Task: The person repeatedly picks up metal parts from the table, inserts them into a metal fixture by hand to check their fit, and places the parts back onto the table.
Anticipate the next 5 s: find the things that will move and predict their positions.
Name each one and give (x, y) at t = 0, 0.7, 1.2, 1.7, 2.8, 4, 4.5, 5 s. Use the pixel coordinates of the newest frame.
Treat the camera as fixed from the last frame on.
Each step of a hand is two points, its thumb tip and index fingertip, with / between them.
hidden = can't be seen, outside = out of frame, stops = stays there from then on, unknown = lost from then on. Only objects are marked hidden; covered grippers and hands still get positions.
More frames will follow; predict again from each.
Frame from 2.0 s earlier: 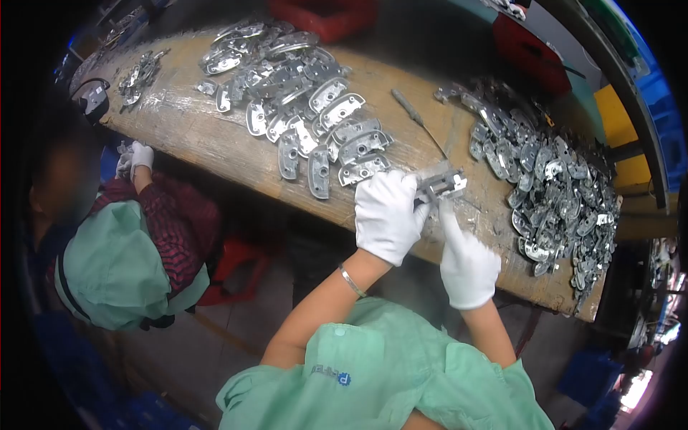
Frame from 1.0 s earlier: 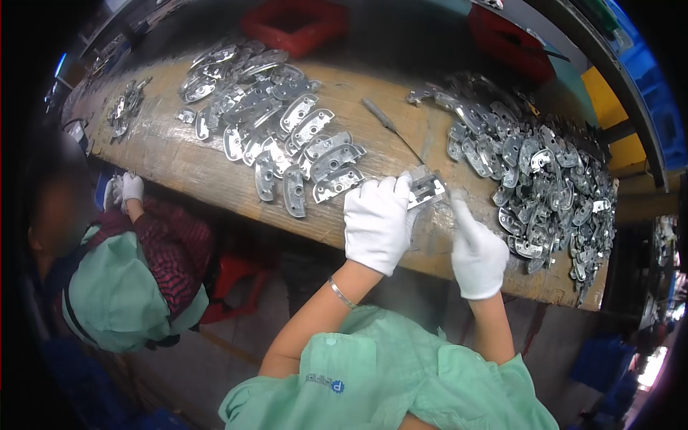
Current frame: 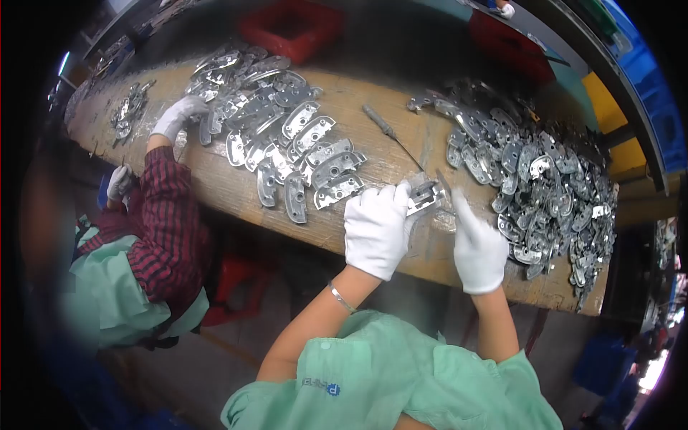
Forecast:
thin metal hand file: (451, 193) (492, 144) (477, 120) (414, 204) (436, 192) (438, 189) (454, 202) (438, 202)
curved silver metal plate: (418, 201) (420, 202) (347, 168) (339, 161) (326, 181) stops
curved silver metal plate: (456, 149) (456, 149) (464, 139) (406, 209) (412, 201) (415, 202) (415, 203) (400, 207)
left hand: (413, 211)/(403, 185) (411, 216)/(409, 187) (371, 208)/(363, 159) (349, 184)/(349, 144) (413, 214)/(396, 194) (413, 219)/(399, 195) (409, 221)/(399, 191) (407, 219)/(402, 175)
right hand: (461, 221)/(454, 189) (484, 169)/(494, 146) (471, 149)/(478, 148) (432, 219)/(419, 209) (449, 228)/(439, 194) (452, 228)/(443, 195) (461, 235)/(458, 201) (441, 231)/(438, 194)

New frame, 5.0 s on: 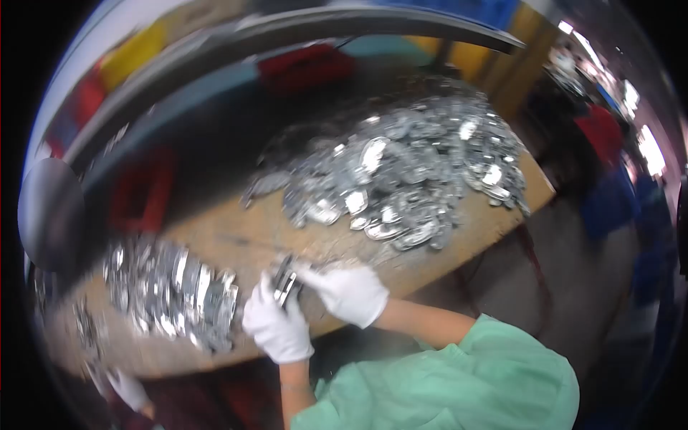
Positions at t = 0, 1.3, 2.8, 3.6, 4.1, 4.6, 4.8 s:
thin metal hand file: (299, 269) (287, 271) (300, 271) (298, 267) (306, 273) (289, 257) (301, 279)
left hand: (295, 295)/(261, 271) (289, 290)/(261, 283) (293, 287)/(268, 281) (295, 294)/(271, 283) (293, 291)/(269, 284) (295, 292)/(269, 282) (289, 301)/(265, 299)
right hand: (320, 286)/(293, 264) (300, 283)/(287, 259) (316, 286)/(304, 259) (329, 282)/(299, 267) (335, 285)/(304, 273) (322, 272)/(291, 257) (331, 294)/(300, 282)

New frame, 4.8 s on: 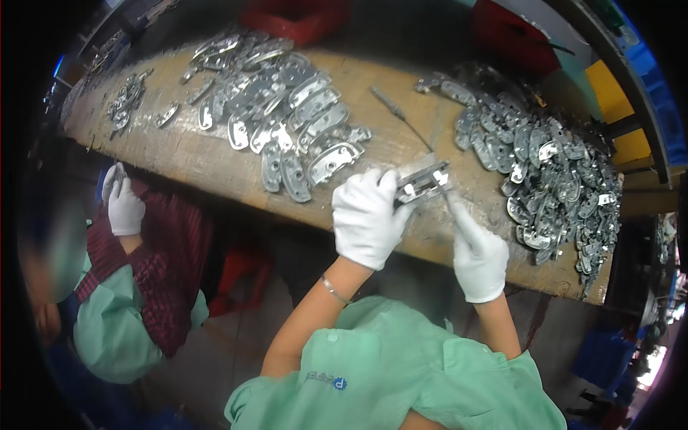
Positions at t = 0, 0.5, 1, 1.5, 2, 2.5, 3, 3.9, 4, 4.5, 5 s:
thin metal hand file: (447, 193) (421, 202) (418, 186) (428, 195) (421, 204) (423, 190) (479, 117) (475, 142) (474, 140) (458, 195) (431, 172)
curved silver metal plate: (420, 186) (425, 184) (424, 183) (426, 185) (426, 183) (423, 182) (424, 184) (325, 166) (322, 156) (315, 156) (341, 166)
curved silver metal plate: (466, 128) (466, 128) (466, 128) (466, 128) (466, 128) (466, 128) (468, 129) (470, 155) (468, 150) (440, 194) (414, 183)
left hand: (411, 203)/(394, 183) (409, 201)/(393, 178) (408, 201)/(394, 188) (413, 204)/(398, 185) (408, 199)/(395, 185) (409, 201)/(396, 181) (414, 203)/(414, 172) (360, 184)/(341, 137) (362, 183)/(343, 137) (349, 163)/(335, 122) (424, 196)/(404, 170)
right hand: (458, 228)/(450, 196) (438, 231)/(423, 197) (437, 222)/(422, 186) (442, 232)/(433, 195) (437, 234)/(423, 201) (437, 224)/(424, 186) (474, 142)/(483, 118) (471, 173)/(485, 166) (468, 173)/(479, 165) (456, 214)/(455, 197) (434, 199)/(428, 188)

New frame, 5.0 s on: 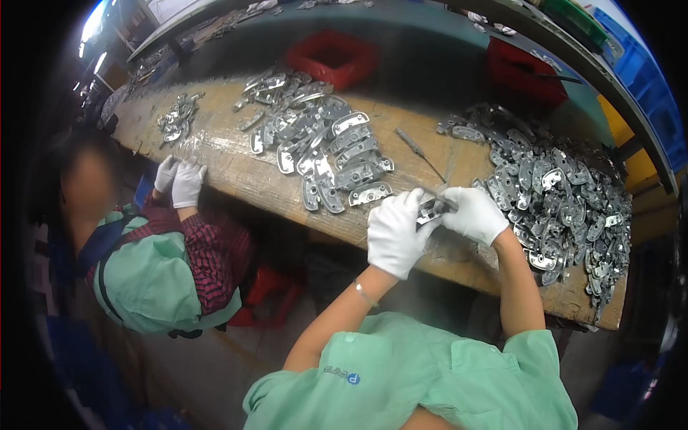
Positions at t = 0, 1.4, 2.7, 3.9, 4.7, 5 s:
thin metal hand file: (443, 200) (460, 213) (435, 216) (434, 206) (488, 194) (502, 202)
curved silver metal plate: (430, 211) (439, 211) (439, 210) (440, 210) (415, 219) (365, 182)
left hand: (436, 219)/(419, 197) (435, 222)/(423, 202) (425, 221)/(413, 209) (427, 225)/(416, 209) (418, 227)/(413, 208) (399, 202)/(377, 166)
right hand: (445, 223)/(441, 214) (472, 243)/(463, 211) (447, 250)/(435, 216) (450, 235)/(435, 205) (485, 212)/(491, 200) (498, 210)/(496, 206)

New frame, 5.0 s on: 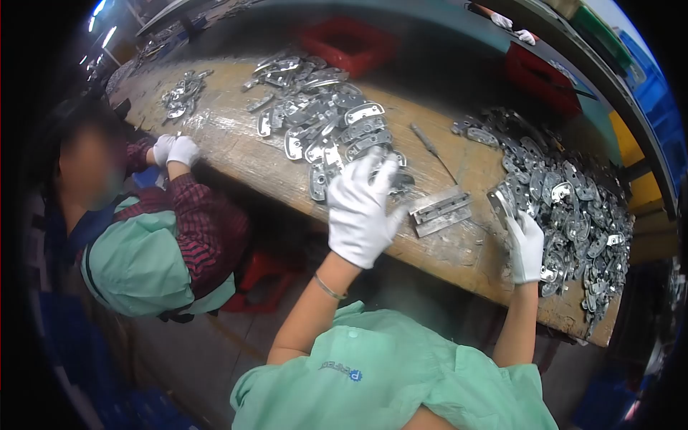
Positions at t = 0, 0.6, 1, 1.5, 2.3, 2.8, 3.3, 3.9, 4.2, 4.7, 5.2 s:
thin metal hand file: (512, 210) (504, 236) (464, 213) (465, 215) (464, 196) (451, 222) (442, 226) (442, 223) (447, 229) (440, 210) (520, 211)
curved silver metal plate: (500, 206) (495, 240) (444, 212) (446, 211) (446, 211) (446, 210) (448, 212) (447, 212) (447, 210) (446, 209) (440, 210)
left hand: (412, 200)/(393, 160) (452, 230)/(454, 209) (446, 222)/(433, 198) (447, 221)/(431, 204) (447, 221)/(432, 205) (435, 226)/(421, 202) (433, 225)/(421, 210) (432, 223)/(420, 212) (431, 226)/(421, 204) (433, 222)/(420, 208) (436, 227)/(431, 198)
right hand: (508, 217)/(505, 213) (490, 241)/(491, 225) (472, 247)/(468, 214) (474, 248)/(469, 215) (476, 230)/(470, 196) (463, 252)/(454, 218) (455, 255)/(444, 222) (454, 258)/(444, 225) (461, 263)/(452, 232) (453, 245)/(442, 210) (507, 232)/(521, 205)

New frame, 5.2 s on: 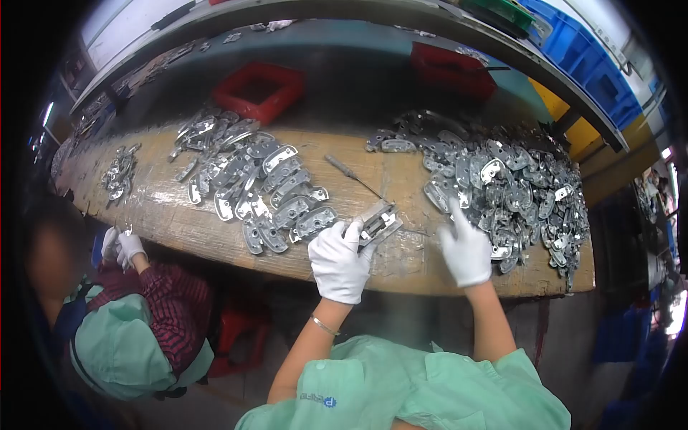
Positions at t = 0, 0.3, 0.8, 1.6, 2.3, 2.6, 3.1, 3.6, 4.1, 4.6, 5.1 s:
thin metal hand file: (450, 204) (443, 207) (412, 254) (405, 222) (395, 215) (399, 212) (392, 210) (377, 239) (372, 232) (371, 235) (425, 212)
curved silver metal plate: (374, 228) (332, 236) (311, 224) stops
curved silver metal plate: (436, 197) (432, 204) (397, 235) (378, 226) (376, 229) (376, 227) stops
left hand: (372, 246)/(358, 221) (341, 238)/(327, 231) (395, 234)/(388, 224) (380, 237)/(363, 219) (379, 237)/(363, 221) (379, 235)/(364, 224) (375, 237)/(361, 220) (369, 240)/(353, 232) (369, 240)/(355, 231) (369, 242)/(355, 233) (377, 241)/(356, 229)
right hand: (443, 228)/(450, 199) (441, 221)/(446, 216) (397, 264)/(394, 261) (421, 245)/(414, 215) (417, 246)/(398, 215) (416, 238)/(399, 211) (414, 237)/(397, 209) (399, 263)/(378, 240) (396, 260)/(374, 234) (393, 261)/(371, 233) (420, 236)/(424, 204)

